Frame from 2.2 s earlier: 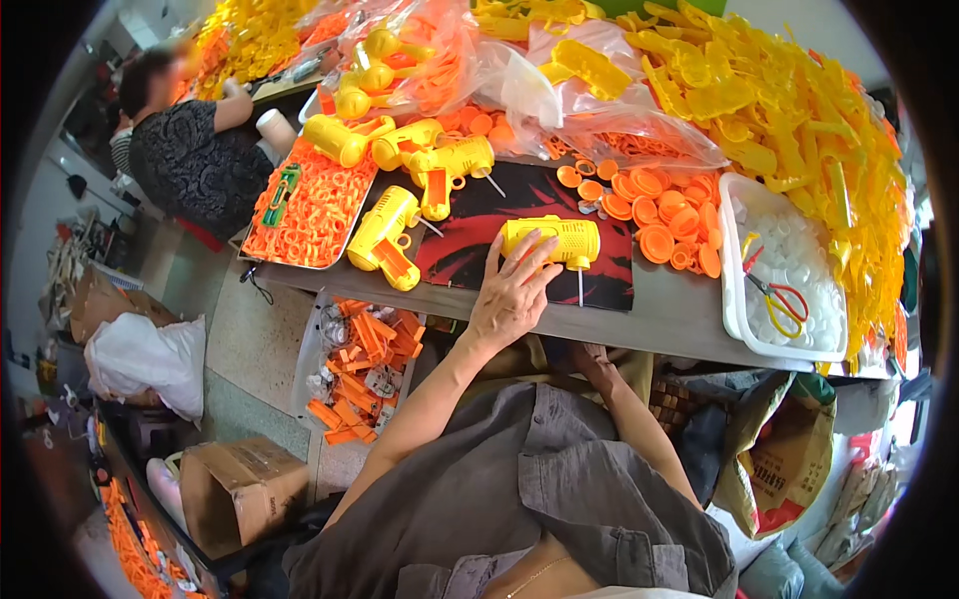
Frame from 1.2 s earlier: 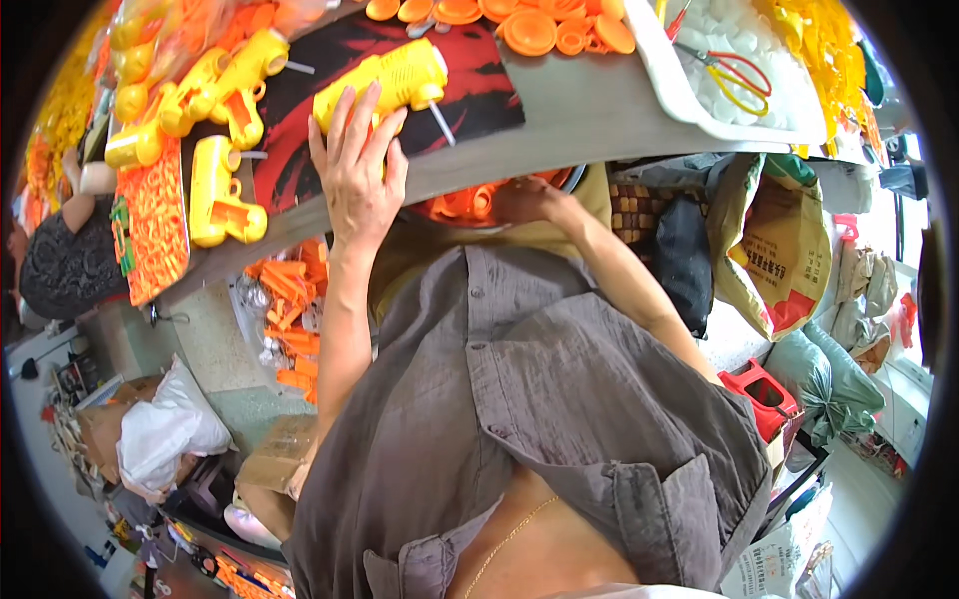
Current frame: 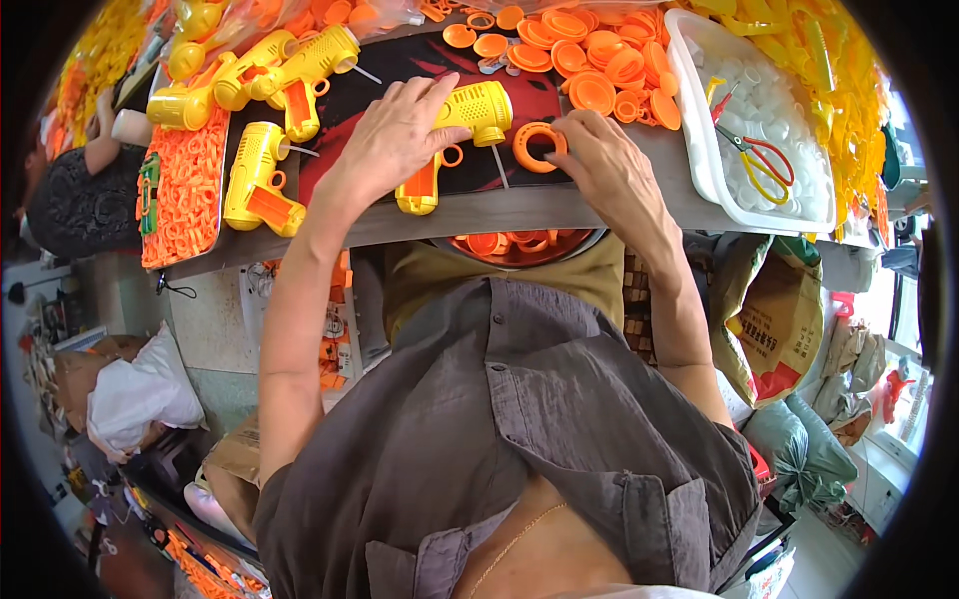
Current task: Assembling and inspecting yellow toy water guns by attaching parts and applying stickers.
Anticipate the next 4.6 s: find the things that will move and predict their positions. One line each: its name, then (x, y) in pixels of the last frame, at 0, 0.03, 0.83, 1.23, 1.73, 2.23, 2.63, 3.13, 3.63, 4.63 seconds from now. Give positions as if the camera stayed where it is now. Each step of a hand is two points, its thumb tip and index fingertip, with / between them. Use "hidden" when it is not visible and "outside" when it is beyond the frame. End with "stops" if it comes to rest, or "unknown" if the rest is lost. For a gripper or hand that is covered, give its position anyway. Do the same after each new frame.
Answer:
yellow toy water gun: (447, 127) (447, 127) (479, 96) (479, 93) (477, 87) (512, 152) (510, 153) (336, 190) (372, 92) (412, 97)
orange nozzle ring: (538, 147) (538, 145) (530, 79) (524, 75) (520, 70) (564, 150) (554, 154) (417, 81) (320, 49) (348, 66)
left hand: (466, 130)/(451, 69) (465, 132)/(451, 71) (494, 137)/(479, 53) (502, 140)/(481, 61) (500, 129)/(488, 41) (518, 192)/(547, 105) (511, 198)/(547, 115) (274, 176)/(338, 131) (316, 76)/(350, 55) (413, 117)/(329, 62)
right hand: (555, 155)/(556, 126) (546, 152)/(556, 119) (544, 117)/(522, 36) (542, 114)/(509, 36) (540, 115)/(506, 32) (535, 59)/(498, 88) (526, 71)/(493, 99) (441, 21)/(433, 14) (455, 60)/(447, 66) (439, 156)/(455, 75)

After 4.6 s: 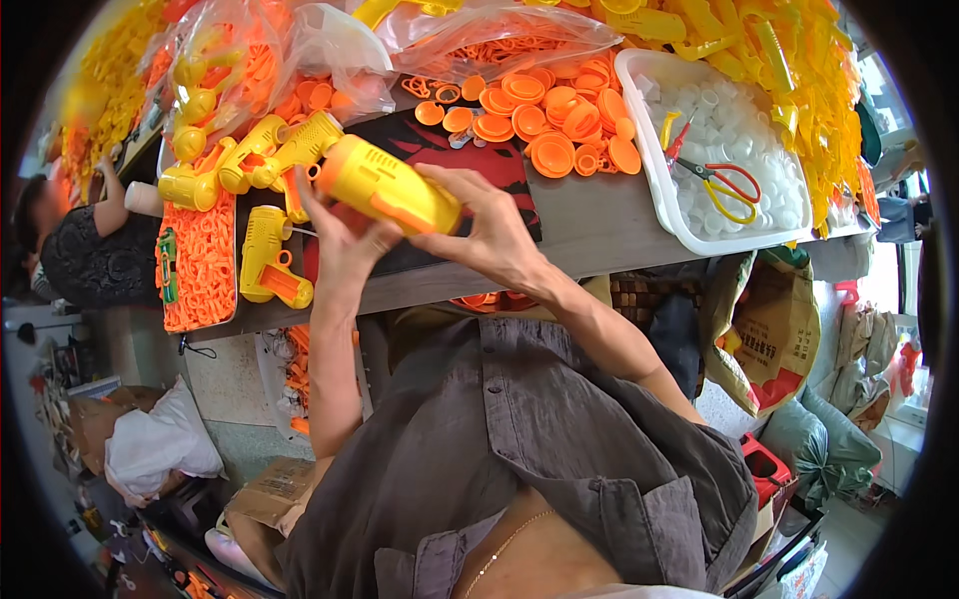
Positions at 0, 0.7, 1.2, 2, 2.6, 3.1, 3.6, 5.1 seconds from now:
yellow toy water gun: (390, 190) (396, 196) (444, 199) (476, 230) (312, 245) (389, 234) (435, 241) (380, 274)
orange nozzle ring: (333, 165) hidden hidden hidden hidden hidden hidden (321, 241)
orange dome cap: hidden hidden (458, 180) (357, 209) (286, 235) (369, 205) (421, 217) hidden
left hand: (391, 210)/(317, 158) (418, 232)/(372, 176) (475, 224)/(438, 160) (501, 251)/(483, 189) (332, 249)/(269, 225) (401, 242)/(354, 189) (455, 265)/(406, 192) (364, 252)/(334, 228)
right hand: (419, 237)/(425, 162) (493, 112)/(499, 108) (465, 153)/(455, 153) (436, 171)/(446, 187) (400, 168)/(411, 164) (460, 192)/(446, 172) (458, 155)/(430, 197) (450, 61)/(451, 52)

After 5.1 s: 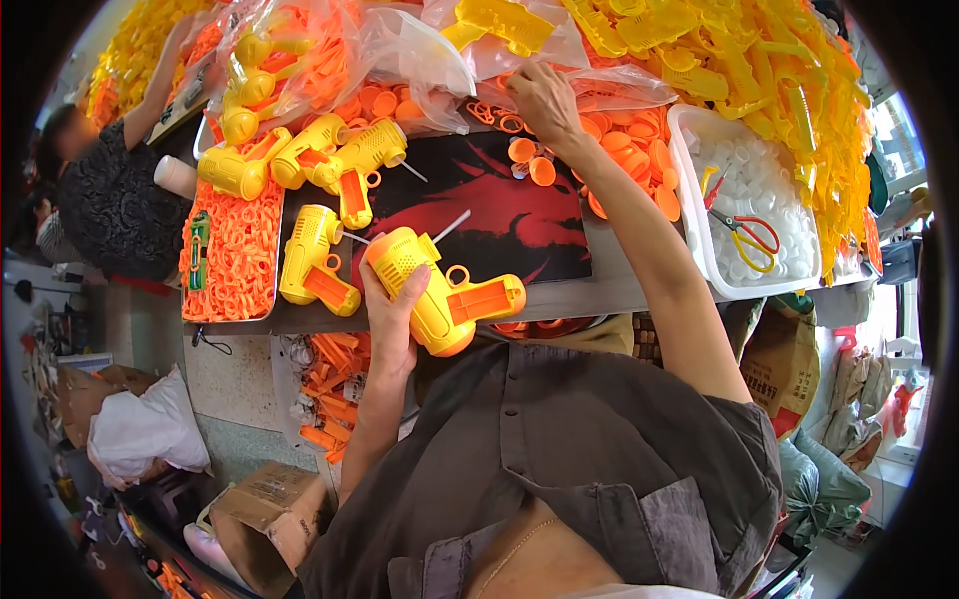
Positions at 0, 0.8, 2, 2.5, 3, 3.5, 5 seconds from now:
yellow toy water gun: (432, 292) (491, 261) (505, 236) (480, 237) (470, 242) (482, 236) (472, 244)
orange nozzle ring: (375, 252) hidden (493, 195) (506, 208) (517, 218) (527, 213) (520, 219)
small orange oval ring: hidden (544, 193) hidden hidden (507, 250) (519, 245) (512, 252)
left hand: (422, 268)/(387, 240) (499, 236)/(444, 188) (530, 221)/(477, 177) (507, 256)/(502, 185) (469, 258)/(448, 208) (479, 251)/(460, 204) (444, 250)/(437, 224)
right hand: (511, 92)/(512, 83) (549, 206)/(535, 167) (533, 224)/(511, 193) (584, 103)/(579, 98) (573, 90)/(559, 61) (569, 92)/(564, 85) (524, 167)/(525, 156)

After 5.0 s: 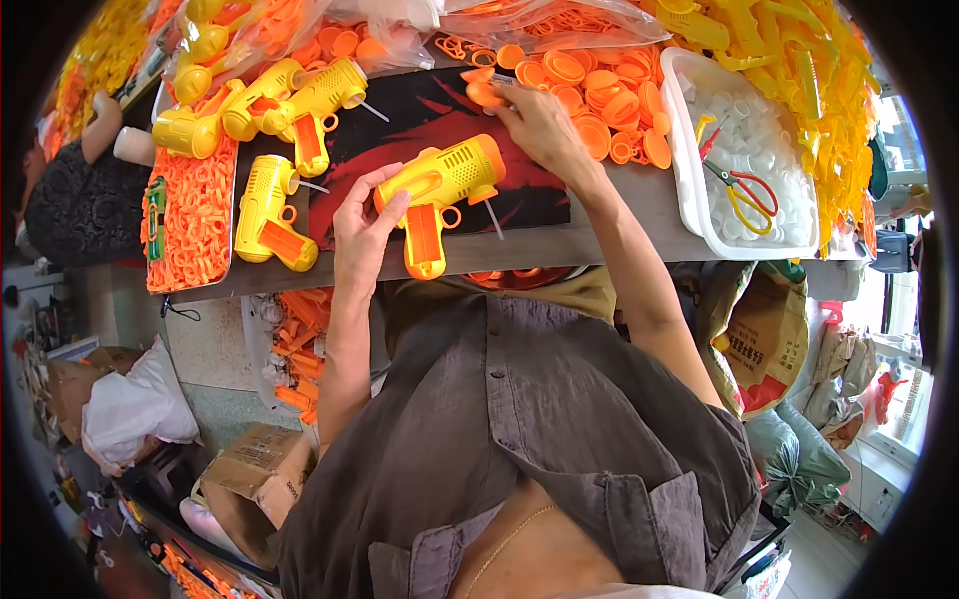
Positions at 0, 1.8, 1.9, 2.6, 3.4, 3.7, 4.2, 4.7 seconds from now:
yellow toy water gun: (437, 187) (449, 176) (452, 175) (468, 173) (462, 175) (467, 171) (461, 171) (456, 173)
orange nozzle ring: (491, 159) (503, 149) (508, 147) hidden hidden hidden hidden hidden
orange dome cap: (381, 199) (393, 189) (397, 188) hidden hidden hidden (425, 161) hidden
small orange oval ring: (482, 195) (494, 184) (499, 181) (518, 177) (517, 180) (522, 177) hidden hidden
small orange cap: (482, 93) (430, 127) stops
left hand: (406, 193)/(399, 166) (423, 183)/(414, 161) (429, 181)/(418, 157) (449, 171)/(442, 150) (452, 180)/(445, 154) (453, 181)/(447, 156) (415, 190)/(399, 142) (448, 196)/(429, 136)
right hand: (499, 105)/(500, 94) (503, 96)/(514, 87) (509, 95)/(521, 89) (487, 149)/(505, 140) (491, 152)/(467, 134) (476, 144)/(472, 120) (479, 194)/(462, 125) (528, 113)/(538, 103)

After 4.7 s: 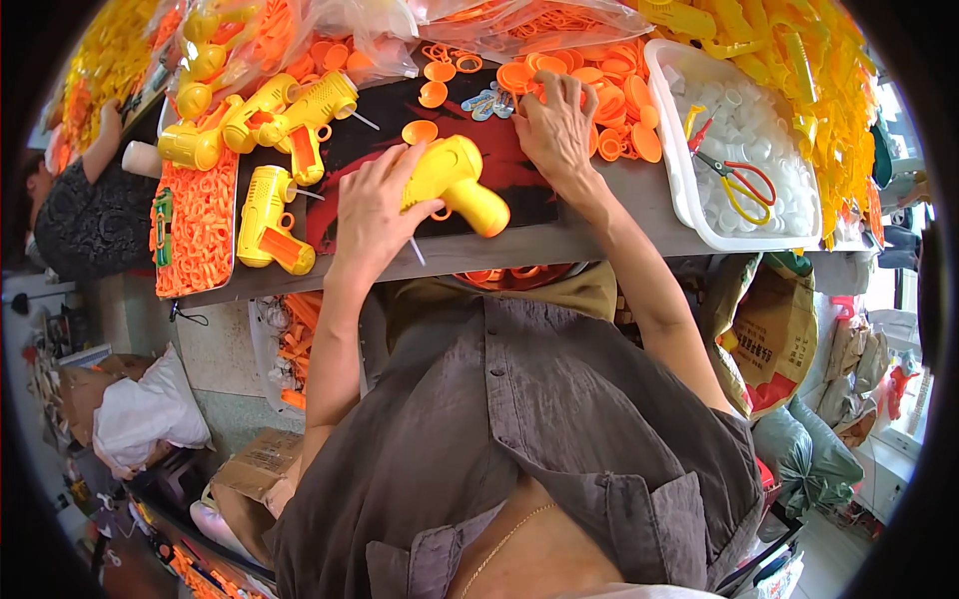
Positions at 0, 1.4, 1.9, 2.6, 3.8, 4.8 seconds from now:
yellow toy water gun: (442, 177) (444, 177) (447, 176) (452, 174) (458, 179) (464, 179)
blue logo sticker: hidden hidden hidden (486, 118) (458, 159) (448, 167)
left hand: (436, 200)/(414, 142) (431, 169)/(415, 151) (441, 168)/(425, 146) (441, 179)/(429, 156) (441, 180)/(430, 160) (438, 184)/(436, 162)
right hand: (513, 115)/(523, 104) (464, 124)/(468, 115) (492, 100)/(497, 86) (510, 127)/(525, 128) (484, 154)/(480, 139) (461, 157)/(457, 138)

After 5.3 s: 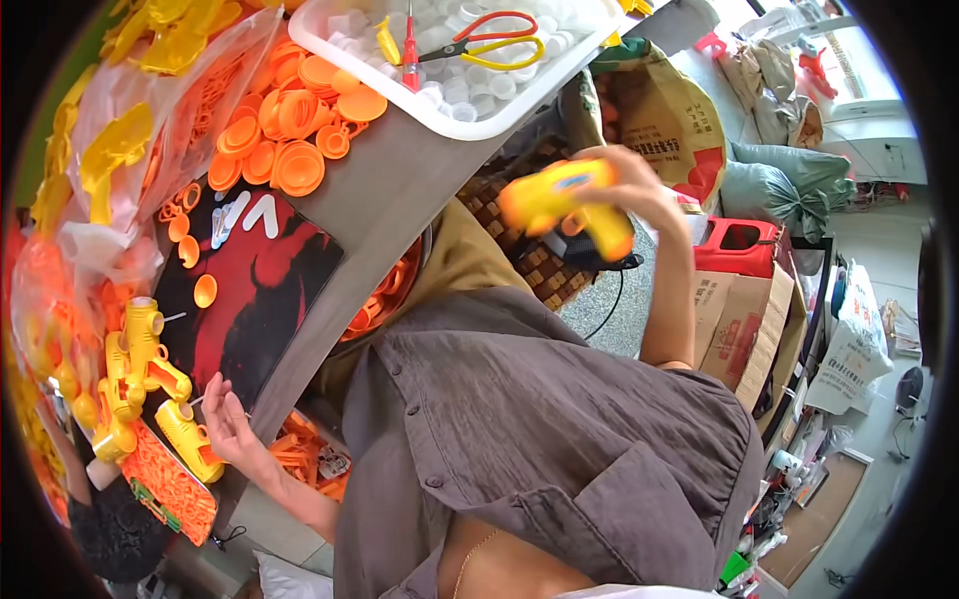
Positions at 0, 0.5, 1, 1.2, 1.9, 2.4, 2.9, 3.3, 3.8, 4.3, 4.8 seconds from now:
yellow toy water gun: (144, 347) (144, 347) (155, 330) (153, 333) (139, 341) (223, 299) (236, 291) (243, 282) (241, 280) (230, 302) (284, 313)
orange nozzle ring: hidden hidden hidden hidden (262, 117) (231, 259) (243, 251) (240, 254) (243, 246) (230, 264) (302, 296)
left hand: (229, 388)/(218, 370) (250, 361)/(240, 346) (166, 321)/(142, 309) (165, 327)/(140, 309) (155, 337)/(100, 348) (269, 300)/(189, 268) (282, 291)/(213, 246) (285, 290)/(217, 241) (282, 288)/(222, 236) (278, 294)/(197, 232) (328, 316)/(283, 255)
right hand: (578, 194)/(577, 165) (613, 105)/(628, 97) (292, 296)/(275, 299) (313, 266)/(298, 265) (274, 144)/(278, 121) (274, 263)/(195, 239) (287, 266)/(208, 252) (281, 278)/(207, 245) (287, 251)/(206, 235) (251, 264)/(202, 219) (235, 270)/(242, 289)

